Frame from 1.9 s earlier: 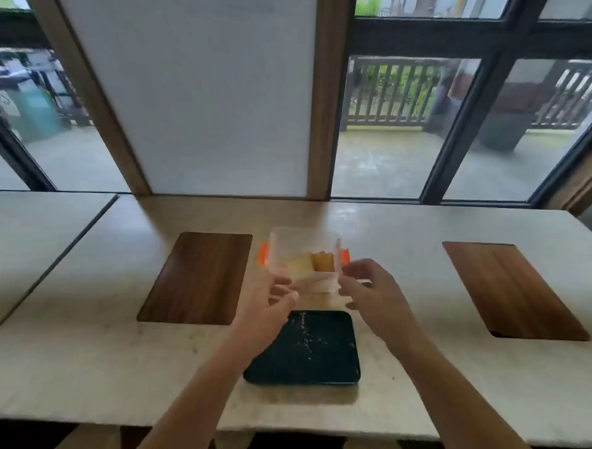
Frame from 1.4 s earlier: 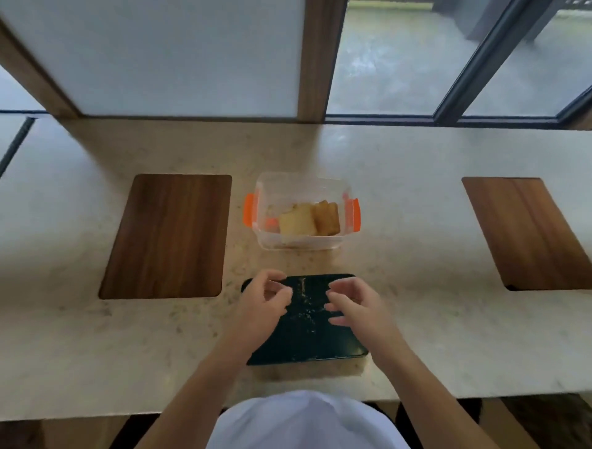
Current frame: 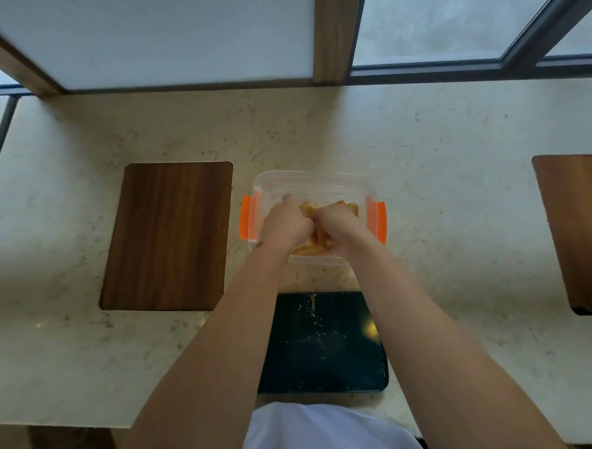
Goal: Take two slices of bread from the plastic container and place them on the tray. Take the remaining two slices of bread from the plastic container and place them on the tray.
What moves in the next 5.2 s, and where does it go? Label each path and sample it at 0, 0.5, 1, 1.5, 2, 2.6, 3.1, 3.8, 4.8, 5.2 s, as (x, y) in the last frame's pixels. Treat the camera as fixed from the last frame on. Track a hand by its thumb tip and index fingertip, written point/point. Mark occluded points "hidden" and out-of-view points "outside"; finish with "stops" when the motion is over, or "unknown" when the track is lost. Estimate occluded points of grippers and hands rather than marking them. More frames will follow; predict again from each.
brown crust bread slice: (324, 227) (315, 224) (300, 239) (297, 357) (271, 320) (264, 322) (272, 326) stops
pale bread slice: (306, 227) (305, 228) (270, 224) (256, 367) (223, 357) (227, 362) (259, 365) (277, 361) (275, 358) (279, 366)
left hand: (310, 219)/(295, 205) (296, 217)/(298, 210) (284, 224)/(284, 202) (237, 375)/(231, 349) (195, 371)/(190, 350) (197, 373)/(195, 353) (235, 372)/(237, 351) (253, 366)/(248, 352) (255, 360)/(250, 345) (287, 293)/(289, 287)
right hand: (314, 224)/(311, 228) (313, 220)/(312, 221) (284, 228)/(295, 210) (304, 340)/(308, 336) (282, 313)/(296, 309) (271, 341)/(296, 297) (284, 341)/(291, 336) (296, 372)/(296, 372) (289, 371)/(293, 356) (324, 287)/(321, 281)

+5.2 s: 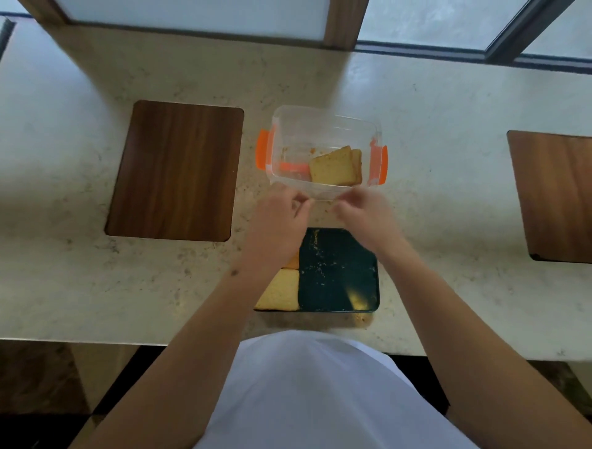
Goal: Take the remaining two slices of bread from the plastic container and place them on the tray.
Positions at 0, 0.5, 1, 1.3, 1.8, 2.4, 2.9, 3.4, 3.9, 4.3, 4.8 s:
pale bread slice: (332, 167) (332, 167) (334, 172) (327, 175) (330, 173) (350, 147) (334, 253) (336, 272) (354, 253) stops
pale bread slice: (356, 167) hidden hidden hidden hidden (328, 135) (309, 251) (295, 268) (290, 266) (293, 268) (315, 274)
left hand: (309, 198)/(309, 196) (333, 132)/(326, 142) (333, 153)/(334, 157) (324, 149)/(323, 152) (326, 150)/(327, 151) (328, 139)/(325, 133) (309, 246)/(323, 243) (289, 267)/(283, 257) (282, 265)/(277, 254) (286, 267)/(282, 257) (305, 271)/(303, 261)
right hand: (337, 204)/(332, 202) (346, 160)/(343, 163) (333, 152)/(358, 159) (329, 153)/(355, 163) (333, 149)/(336, 161) (364, 146)/(368, 159) (342, 250)/(344, 242) (348, 271)/(348, 271) (355, 263)/(354, 264) (358, 265)/(356, 264) (331, 280)/(325, 280)

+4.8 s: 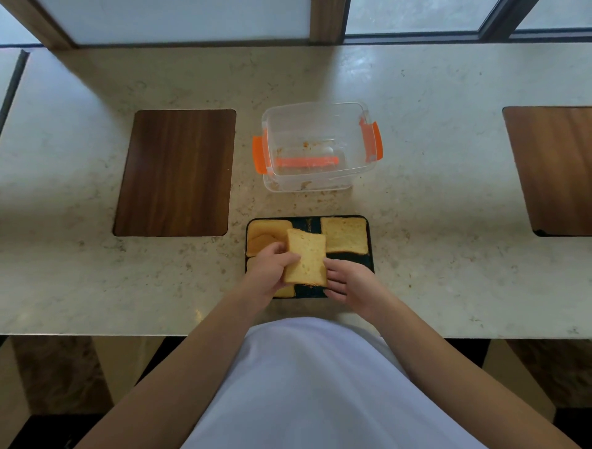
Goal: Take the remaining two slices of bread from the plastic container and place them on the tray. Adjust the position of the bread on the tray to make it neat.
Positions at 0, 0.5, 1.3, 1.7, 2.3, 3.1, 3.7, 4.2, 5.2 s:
brown crust bread slice: (268, 236) (268, 236) (268, 236) (268, 236) (268, 236) (267, 237) (284, 236) stops
pale bread slice: (278, 286) (278, 286) (278, 286) (278, 286) (278, 286) (278, 286) (278, 286) (269, 276) (280, 275)
pale bread slice: (306, 257) (338, 260) (344, 272) stops
left hand: (297, 256)/(296, 247) (323, 254)/(324, 236) (325, 264)/(317, 255) (328, 267)/(320, 255) (287, 256)/(285, 249) (245, 249)/(255, 242) (265, 244)/(264, 237) (249, 264)/(253, 264) (266, 263)/(268, 262)
right hand: (322, 263)/(319, 265) (334, 256)/(333, 253) (363, 263)/(363, 259) (365, 270)/(366, 264) (357, 247)/(359, 248) (283, 247)/(289, 255) (298, 246)/(307, 240) (289, 276)/(296, 272) (299, 275)/(306, 274)

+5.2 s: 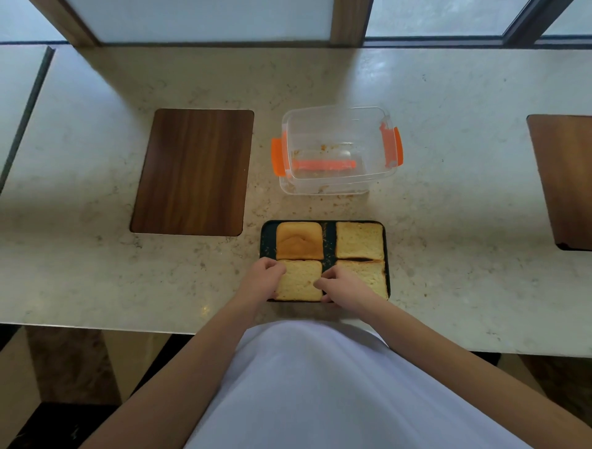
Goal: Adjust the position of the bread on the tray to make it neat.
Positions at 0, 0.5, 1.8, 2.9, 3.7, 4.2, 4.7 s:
pale bread slice: (366, 279) (366, 279) (366, 279) (362, 281) (348, 282) stops
left hand: (281, 266)/(282, 265) (281, 245)/(281, 239) (344, 238)/(343, 233) (338, 270)/(338, 269) (331, 264)/(326, 258) (338, 245)/(330, 238) (348, 247)/(344, 243)
right hand: (314, 280)/(320, 279) (310, 256)/(323, 245) (366, 250)/(377, 239) (379, 270)/(383, 262) (363, 262)/(368, 259) (358, 251)/(371, 243) (368, 252)/(378, 244)

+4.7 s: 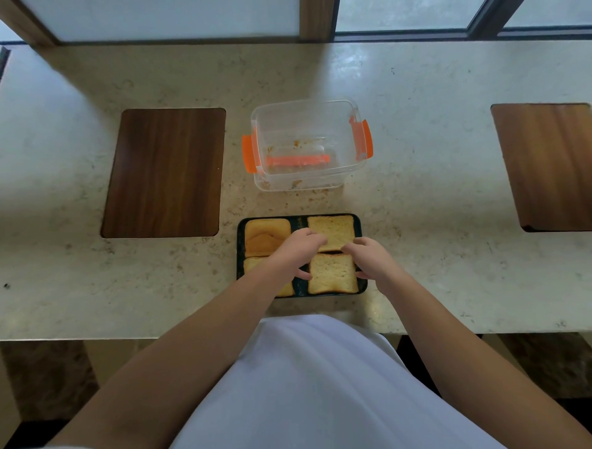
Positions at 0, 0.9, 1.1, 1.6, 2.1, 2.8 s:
left hand: (323, 240)/(320, 236) (297, 263)/(300, 238) (307, 290)/(307, 260) (323, 318)/(319, 277) (302, 334)/(296, 292) (307, 204)/(283, 108)
right hand: (343, 244)/(354, 235) (308, 249)/(318, 228) (348, 276)/(355, 262) (357, 316)/(357, 286) (339, 339)/(344, 315) (415, 245)/(415, 179)

